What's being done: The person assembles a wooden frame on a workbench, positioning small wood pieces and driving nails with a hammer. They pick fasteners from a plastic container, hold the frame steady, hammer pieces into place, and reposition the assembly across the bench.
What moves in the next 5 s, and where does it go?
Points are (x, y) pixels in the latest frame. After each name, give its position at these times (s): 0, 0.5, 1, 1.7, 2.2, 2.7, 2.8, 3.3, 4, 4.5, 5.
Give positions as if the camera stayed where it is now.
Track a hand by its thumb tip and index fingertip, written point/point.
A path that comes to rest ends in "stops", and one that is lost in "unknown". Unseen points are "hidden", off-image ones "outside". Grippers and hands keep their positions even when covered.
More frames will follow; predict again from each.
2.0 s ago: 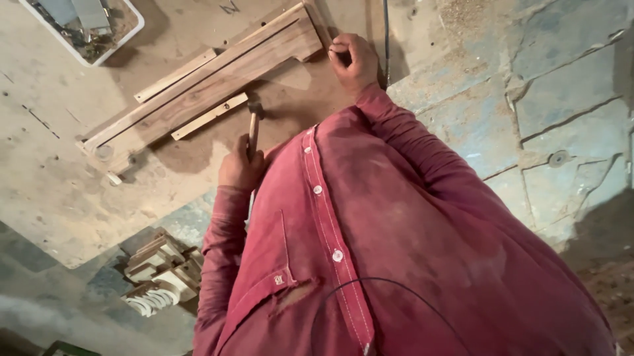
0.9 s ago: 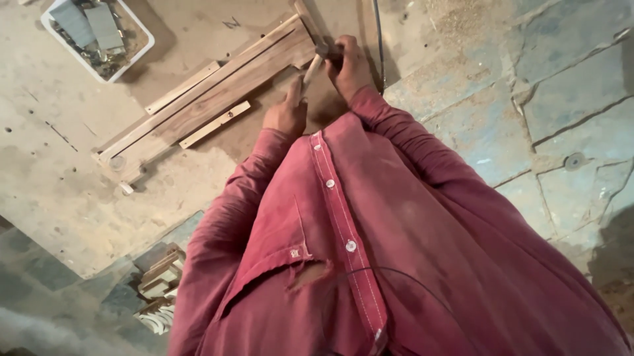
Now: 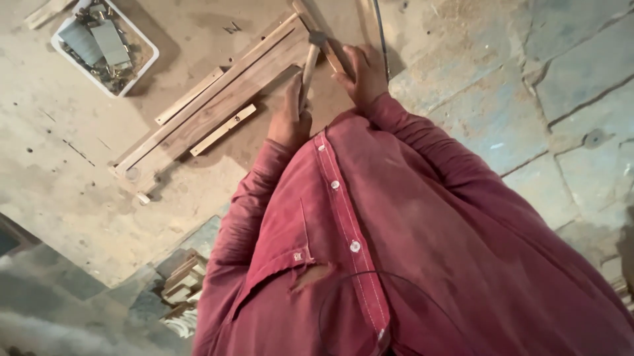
hammer with wooden handle: (310, 63) (313, 75) (310, 78) (334, 61) (315, 60) (321, 72) (318, 77) (282, 91) (252, 128) (223, 185) (261, 154)
narrow wooden side strip: (321, 44) (330, 37) (332, 38) (330, 44) (328, 47) (332, 43) (332, 40) (344, 43) (366, 32) (363, 33) (363, 36)
left hand: (304, 110)/(296, 78) (304, 115)/(297, 88) (301, 113)/(294, 89) (318, 102)/(313, 78) (306, 109)/(294, 87) (316, 121)/(308, 103) (312, 111)/(304, 90) (290, 127)/(282, 112) (292, 122)/(288, 114) (285, 132)/(282, 119) (292, 139)/(286, 133)
right hand: (338, 73)/(346, 48) (335, 81)/(337, 73) (333, 83)/(339, 78) (327, 86)/(333, 83) (326, 87)/(333, 84) (324, 83)/(332, 82) (323, 81)/(332, 81) (328, 81)/(333, 69) (337, 73)/(344, 64) stops

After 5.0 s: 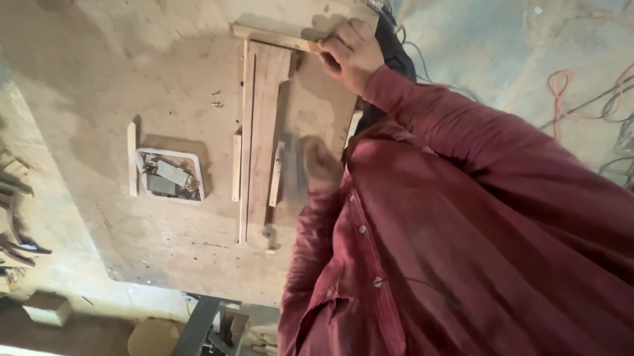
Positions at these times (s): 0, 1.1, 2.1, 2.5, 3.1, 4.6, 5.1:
hammer with wooden handle: (297, 173) (306, 75) (307, 94) (312, 83) (287, 123) (283, 135) (300, 113)
long grooved wooden plank: (261, 142) (261, 142) (261, 142) (261, 142) (261, 142) (259, 112) hidden
left hand: (318, 144)/(311, 139) (324, 121)/(313, 116) (322, 133)/(310, 125) (323, 120)/(314, 112) (315, 134)/(315, 130) (308, 160)/(306, 155) (326, 151)/(315, 143)
right hand: (324, 49)/(324, 43) (325, 51)/(331, 40) (327, 48)/(333, 35) (326, 53)/(326, 39) (320, 49)/(319, 44) (307, 61)/(270, 26) unknown

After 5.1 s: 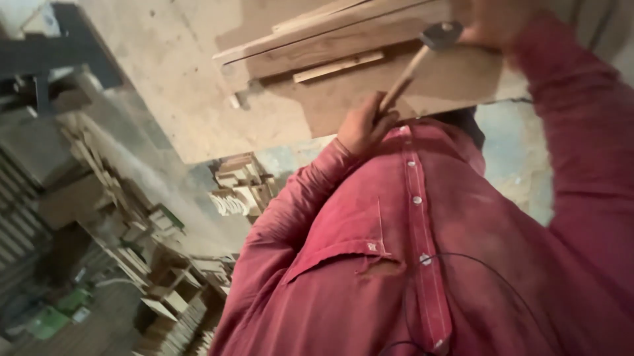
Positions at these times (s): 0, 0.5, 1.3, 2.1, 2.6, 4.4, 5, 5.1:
hammer with wooden handle: (412, 67) (377, 84) (509, 41) (472, 55) (438, 96) (446, 108) stops
long grooved wooden plank: hidden hidden (338, 60) (338, 60) (338, 60) (338, 60) (348, 75) (348, 69)
narrow wooden side strip: hidden hidden (590, 25) (570, 14) outside (603, 34) (588, 35) (570, 34)
left hand: (393, 117)/(388, 102) (374, 124)/(368, 114) (464, 89)/(464, 67) (440, 98)/(439, 82) (403, 121)/(402, 102) (420, 121)/(413, 101) (381, 90)/(373, 46) (397, 84)/(390, 52)

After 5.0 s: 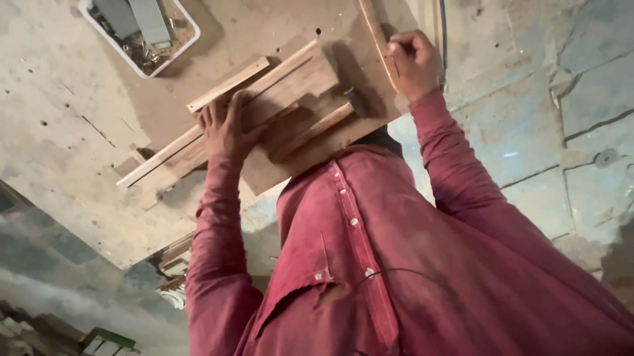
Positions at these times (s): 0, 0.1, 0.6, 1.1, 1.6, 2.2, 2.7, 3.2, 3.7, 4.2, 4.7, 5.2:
hammer with wooden handle: (327, 123) (327, 123) (327, 123) (327, 123) (327, 123) (327, 123) (327, 123) (327, 123) (327, 123) (331, 122) (316, 96) (333, 43)
long grooved wooden plank: (230, 121) (227, 116) (241, 114) (234, 121) (232, 113) (244, 108) (284, 107) (276, 114) (213, 128) (193, 136) stops
narrow wooden side strip: (379, 42) (369, 43) (335, 63) (329, 69) (350, 63) (379, 40) (379, 40) (379, 40) (389, 52) (384, 56) (394, 57) (391, 49)
left hand: (264, 125)/(240, 90) (275, 116)/(257, 91) (303, 88)/(282, 62) (304, 90)/(278, 57) (302, 94)/(276, 66) (309, 98)/(291, 69) (317, 114)/(309, 75) (310, 132)/(302, 87) (243, 137)/(225, 99) (315, 145)/(299, 120) (320, 124)/(313, 111) (331, 82)/(323, 57)
right hand: (392, 42)/(393, 40) (385, 45)/(388, 43) (378, 43)/(382, 37) (373, 43)/(374, 37) (370, 33)/(371, 27) (399, 39)/(400, 35) (411, 45)/(414, 40) (420, 37)/(424, 35) (389, 35)/(396, 33) (371, 18)/(383, 15) (367, 22)/(377, 21) (359, 18)/(371, 16)

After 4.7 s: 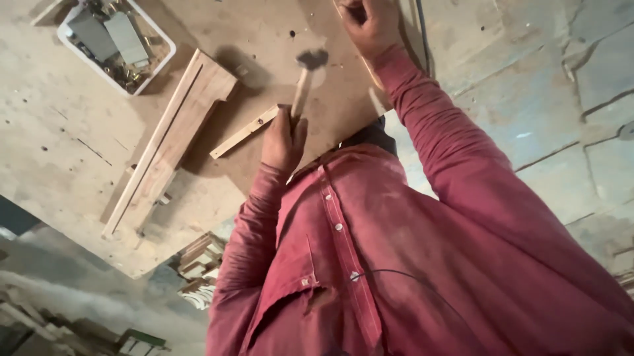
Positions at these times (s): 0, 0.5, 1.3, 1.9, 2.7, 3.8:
hammer with wooden handle: (301, 91) (313, 31) (313, 38) (308, 49) (326, 22) (285, 206)
narrow wooden side strip: (359, 47) (360, 37) (360, 25) (369, 32) (376, 38) (366, 34)
left hand: (304, 121)/(296, 108) (311, 76)/(298, 51) (310, 80)/(297, 55) (309, 92)/(298, 71) (311, 79)/(297, 64) (306, 89)/(306, 82)
right hand: (341, 6)/(352, 4) (335, 2)/outside (342, 9)/outside (361, 52)/(361, 36) stops

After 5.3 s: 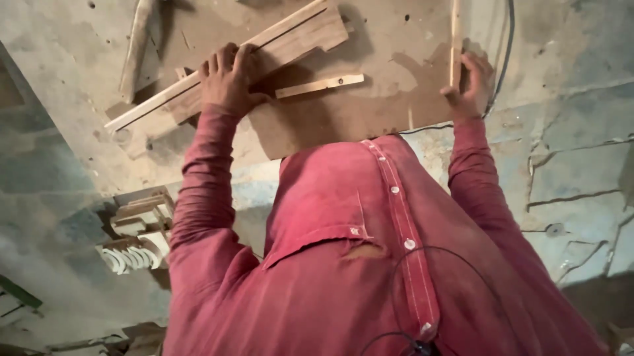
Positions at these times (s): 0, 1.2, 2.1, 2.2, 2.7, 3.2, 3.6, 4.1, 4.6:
long grooved wooden plank: (228, 75) (312, 82) (321, 80) (321, 80) (321, 80) (321, 80) (321, 68) (352, 102) (349, 114)
narrow wooden side strip: (456, 42) (440, 62) (448, 61) (451, 59) (447, 60) (469, 34) stops
left hand: (262, 96)/(241, 46) (330, 100)/(326, 71) (358, 8)/outside outside outside outside (254, 92)/(251, 88) (289, 106)/(285, 96) (346, 70)/(345, 50)
right hand: (437, 86)/(464, 57) (489, 88)/(477, 70) (467, 83)/(471, 68) (467, 83)/(471, 69) (444, 86)/(455, 64) (413, 80)/(430, 42) (398, 81)/(396, 39) (421, 112)/(423, 74) (353, 71)/(349, 67)

